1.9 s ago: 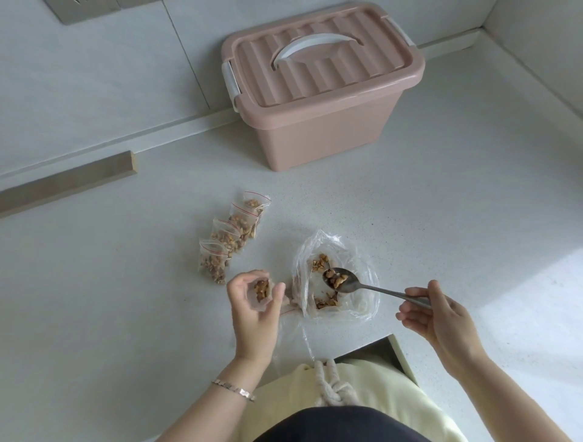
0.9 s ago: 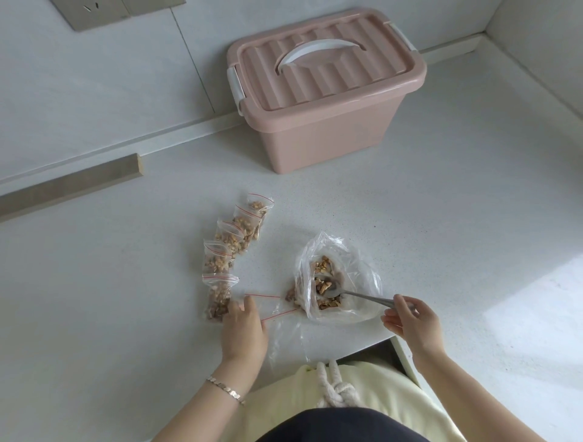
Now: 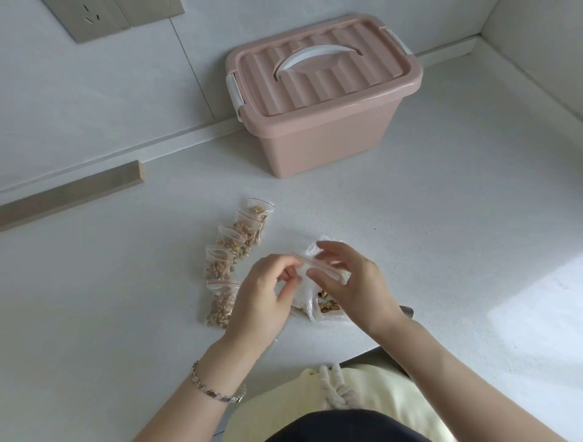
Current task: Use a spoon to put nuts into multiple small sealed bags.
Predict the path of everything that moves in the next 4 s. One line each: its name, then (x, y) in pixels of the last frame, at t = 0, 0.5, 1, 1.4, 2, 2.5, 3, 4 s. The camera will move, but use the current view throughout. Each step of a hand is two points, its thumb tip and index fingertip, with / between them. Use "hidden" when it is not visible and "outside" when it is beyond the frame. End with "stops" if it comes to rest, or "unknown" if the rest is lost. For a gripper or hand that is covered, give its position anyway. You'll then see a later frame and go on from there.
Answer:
small clear zip bag with red seal: (308, 278) (335, 299) (338, 300) (338, 299) (338, 302) (340, 302) (337, 303) (329, 302)
left hand: (294, 276)/(301, 261) (337, 277)/(342, 288) (344, 289)/(346, 293) (345, 296)/(349, 299) (335, 305)/(330, 313) (379, 349)/(346, 258) (351, 313)/(340, 276) (336, 311)/(327, 285)
right hand: (307, 269)/(309, 244) (329, 288)/(323, 282) (342, 300)/(335, 292) (340, 306)/(334, 297) (340, 304)/(342, 312) (341, 302)/(341, 312) (344, 298)/(347, 308) (328, 313)/(328, 320)

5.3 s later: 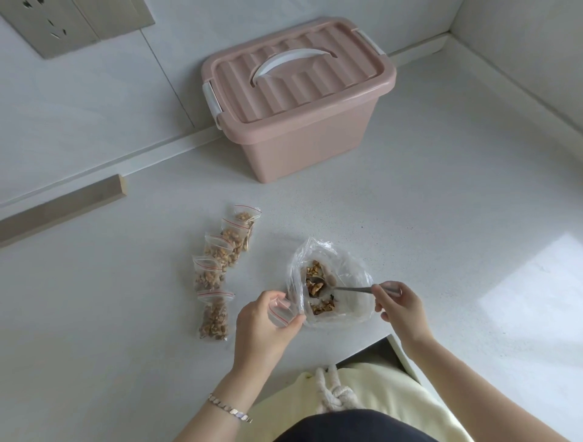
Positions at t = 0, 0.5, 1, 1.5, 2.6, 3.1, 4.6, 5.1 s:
metal spoon: (353, 289) (366, 281) (367, 282) (368, 300) (374, 291) (368, 291) (354, 299) (370, 296)
small clear zip bag with red seal: (283, 312) (290, 309) (290, 308) (298, 317) (294, 310) (308, 293) (293, 297) (296, 300)
left hand: (305, 314)/(288, 297) (313, 312)/(298, 297) (311, 311)/(296, 297) (314, 321)/(300, 310) (313, 307)/(295, 296) (331, 291)/(304, 278) (310, 298)/(299, 290) (310, 300)/(297, 288)
right hand: (371, 286)/(372, 290) (406, 267)/(381, 278) (384, 276)/(376, 283) (387, 297)/(376, 304) (414, 283)/(396, 290) (421, 285)/(387, 289) (380, 299)/(365, 302) (407, 295)/(389, 299)

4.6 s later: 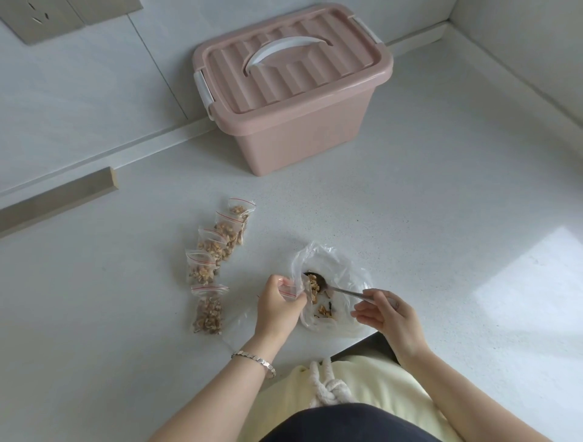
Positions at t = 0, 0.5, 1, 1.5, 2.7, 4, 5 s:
metal spoon: (349, 293) (365, 290) (342, 285) (369, 300) (375, 282) (374, 299) (354, 308)
small clear zip bag with red seal: (288, 291) (290, 294) (298, 293) (296, 300) (285, 300) stops
right hand: (375, 293)/(360, 295) (401, 288)/(384, 292) (361, 279)/(347, 286) (392, 295)/(379, 301) (412, 280)/(394, 284) (398, 291)/(383, 300) (381, 302)/(367, 307)

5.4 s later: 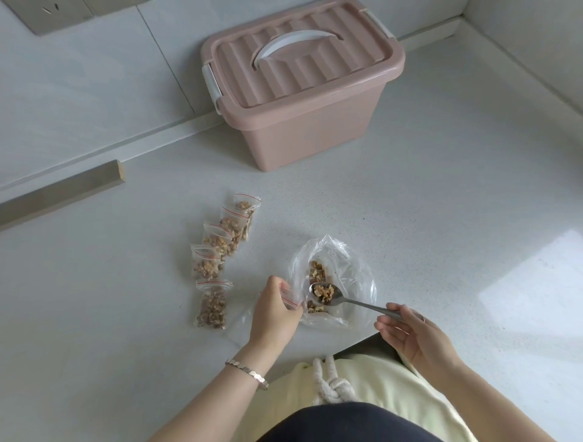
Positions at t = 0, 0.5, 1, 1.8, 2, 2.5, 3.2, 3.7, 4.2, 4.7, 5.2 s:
metal spoon: (365, 305) (348, 294) (367, 293) (368, 272) (363, 267) (352, 289) (355, 283) (370, 281) (363, 297) (356, 298) (366, 305)
right hand: (399, 305)/(383, 307) (373, 287)/(358, 295) (384, 296)/(371, 299) (395, 282)/(379, 278) (388, 278)/(373, 272) (378, 287)/(363, 289) (390, 276)/(371, 283) (393, 284)/(378, 284) (389, 292)/(375, 298) (386, 295)/(369, 299) (401, 295)/(384, 303)

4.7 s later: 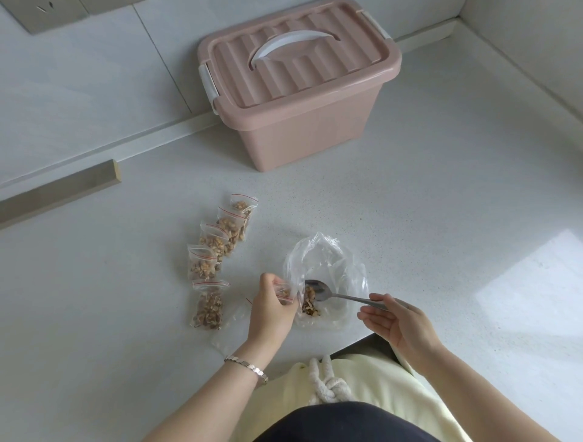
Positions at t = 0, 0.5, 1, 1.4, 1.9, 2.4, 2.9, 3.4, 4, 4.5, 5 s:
metal spoon: (353, 298) (363, 305) (358, 306) (356, 309) (348, 309) (347, 306) (372, 297) (364, 274) (340, 293) (331, 296) (374, 273)
small clear zip bag with red seal: (285, 294) (284, 295) (285, 297) (284, 298) (281, 301) (278, 298) (279, 300) (279, 294) (290, 296) (288, 298) (259, 273)
left hand: (298, 293)/(283, 283) (294, 294)/(281, 285) (292, 300)/(283, 288) (291, 300)/(281, 290) (290, 301)/(281, 292) (290, 294)/(278, 284) (287, 300)/(281, 289) (302, 289)/(288, 274) (309, 294)/(297, 275) (305, 295)/(297, 278) (269, 255)/(249, 254)
right hand: (382, 295)/(366, 299) (398, 295)/(380, 303) (382, 302)/(366, 308) (380, 303)/(365, 310) (365, 304)/(351, 311) (375, 301)/(360, 305) (403, 293)/(387, 297) (409, 263)/(387, 274) (367, 296)/(345, 300) (348, 298)/(329, 299) (406, 265)/(385, 276)

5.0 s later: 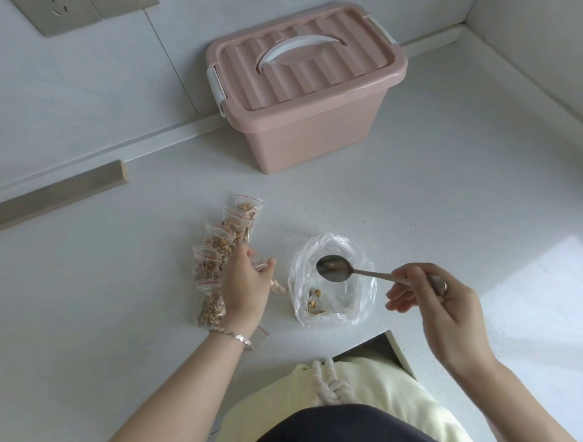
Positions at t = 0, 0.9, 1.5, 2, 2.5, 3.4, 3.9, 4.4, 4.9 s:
metal spoon: (378, 275) (374, 273) (359, 278) (373, 259) (401, 274) (390, 293) (377, 284) (371, 304) (381, 305)
small clear zip bag with red seal: (265, 273) (248, 260) stops
small clear zip bag with red seal: (250, 340) (250, 340) (250, 340) (250, 340) (250, 340) (258, 315) (314, 275) (349, 291) (349, 298)
large clear plastic bag of nuts: (332, 280) (334, 278) (322, 279) (326, 272) (326, 264) stops
left hand: (273, 256)/(254, 255) (316, 286)/(309, 247) (310, 290)/(297, 268) (294, 295)/(293, 247) (307, 280)/(311, 260) (264, 303)/(268, 310) (314, 270)/(307, 251) (344, 274)/(343, 285) (340, 280)/(345, 287)
right hand: (411, 268)/(389, 278) (365, 265)/(370, 276) (353, 289)/(344, 271) (378, 260)/(350, 248) (367, 271)/(366, 251) (353, 290)/(350, 286) (327, 278)/(332, 288) (335, 294)/(324, 292) (337, 296)/(327, 285)

